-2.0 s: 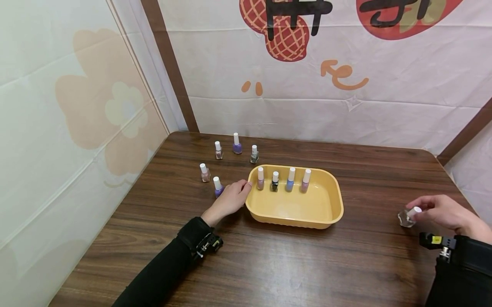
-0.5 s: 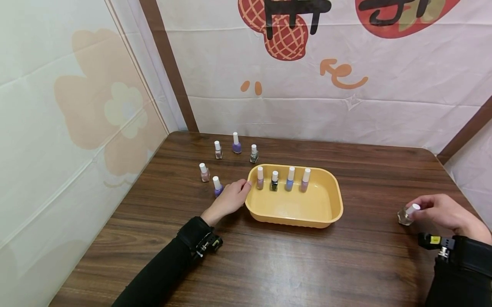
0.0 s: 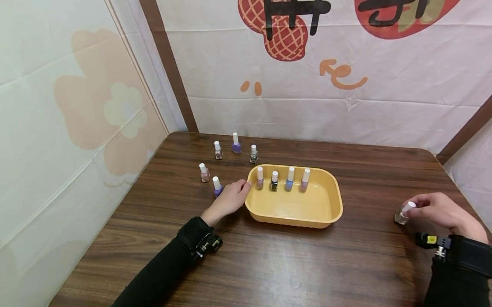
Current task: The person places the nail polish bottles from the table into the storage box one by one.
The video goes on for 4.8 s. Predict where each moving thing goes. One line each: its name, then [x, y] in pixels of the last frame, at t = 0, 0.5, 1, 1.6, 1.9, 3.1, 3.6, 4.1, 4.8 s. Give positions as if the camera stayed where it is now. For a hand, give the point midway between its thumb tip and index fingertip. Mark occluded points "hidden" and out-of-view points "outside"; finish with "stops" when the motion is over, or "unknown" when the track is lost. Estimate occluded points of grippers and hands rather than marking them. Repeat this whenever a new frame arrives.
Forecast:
clear gold glitter nail polish bottle: [404, 214] [400, 211] [390, 202] [374, 194] [370, 191] [342, 178] [330, 178] [326, 178] [323, 182]
right hand: [394, 209] [389, 206] [379, 198] [363, 191] [359, 188] [332, 176] [321, 177] [316, 178] [312, 179]

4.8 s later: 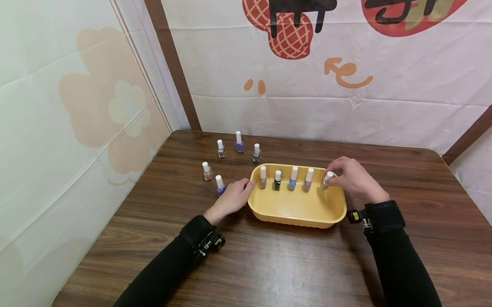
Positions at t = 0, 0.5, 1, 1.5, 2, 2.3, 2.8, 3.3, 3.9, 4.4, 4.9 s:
left hand: [244, 185] [244, 185] [244, 185] [243, 185] [244, 185] [244, 185] [244, 185] [244, 184] [245, 184] [235, 176] [205, 164]
right hand: [316, 179] [316, 182] [315, 182] [313, 184] [312, 184] [312, 183] [317, 171] [325, 167] [318, 175] stops

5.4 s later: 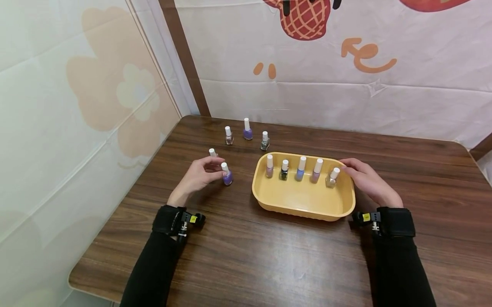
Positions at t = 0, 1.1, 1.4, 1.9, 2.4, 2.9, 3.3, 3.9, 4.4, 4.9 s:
purple nail polish bottle with white cap: [227, 175] [227, 175] [227, 175] [227, 174] [227, 173] [229, 170] [232, 168] [241, 166] [252, 169] [256, 171]
left hand: [216, 168] [217, 174] [217, 174] [217, 174] [218, 171] [221, 170] [224, 168] [234, 166] [243, 169] [248, 171]

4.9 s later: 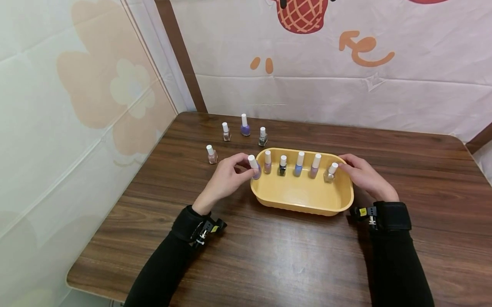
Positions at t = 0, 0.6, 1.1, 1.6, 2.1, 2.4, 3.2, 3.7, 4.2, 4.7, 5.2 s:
purple nail polish bottle with white cap: [254, 168] [261, 175] [263, 180] stops
left hand: [246, 168] [251, 175] [253, 179] [252, 182] [252, 182] [253, 182] [254, 180] [241, 163] [203, 141] [199, 147] [201, 150]

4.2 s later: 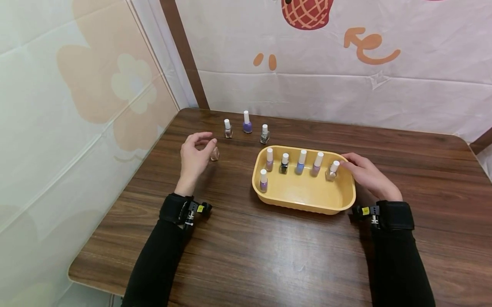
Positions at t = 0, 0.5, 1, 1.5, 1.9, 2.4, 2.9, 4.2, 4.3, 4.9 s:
pink glitter nail polish bottle: [214, 153] [213, 152] [213, 152] [213, 152] [213, 152] [214, 153] [216, 152] [237, 151] [238, 152] [255, 151]
left hand: [205, 138] [200, 144] [203, 147] [204, 149] [204, 150] [204, 150] [206, 149] [227, 148] [228, 148] [245, 148]

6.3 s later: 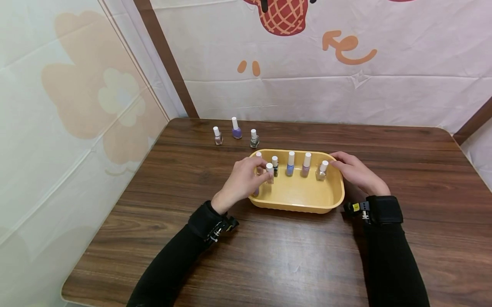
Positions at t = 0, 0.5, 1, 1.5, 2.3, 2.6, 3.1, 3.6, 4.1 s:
pink glitter nail polish bottle: [270, 174] [272, 181] [274, 186] stops
left hand: [260, 172] [263, 180] [264, 182] [264, 182] [264, 184] [266, 183] [245, 154] [216, 138] [207, 134]

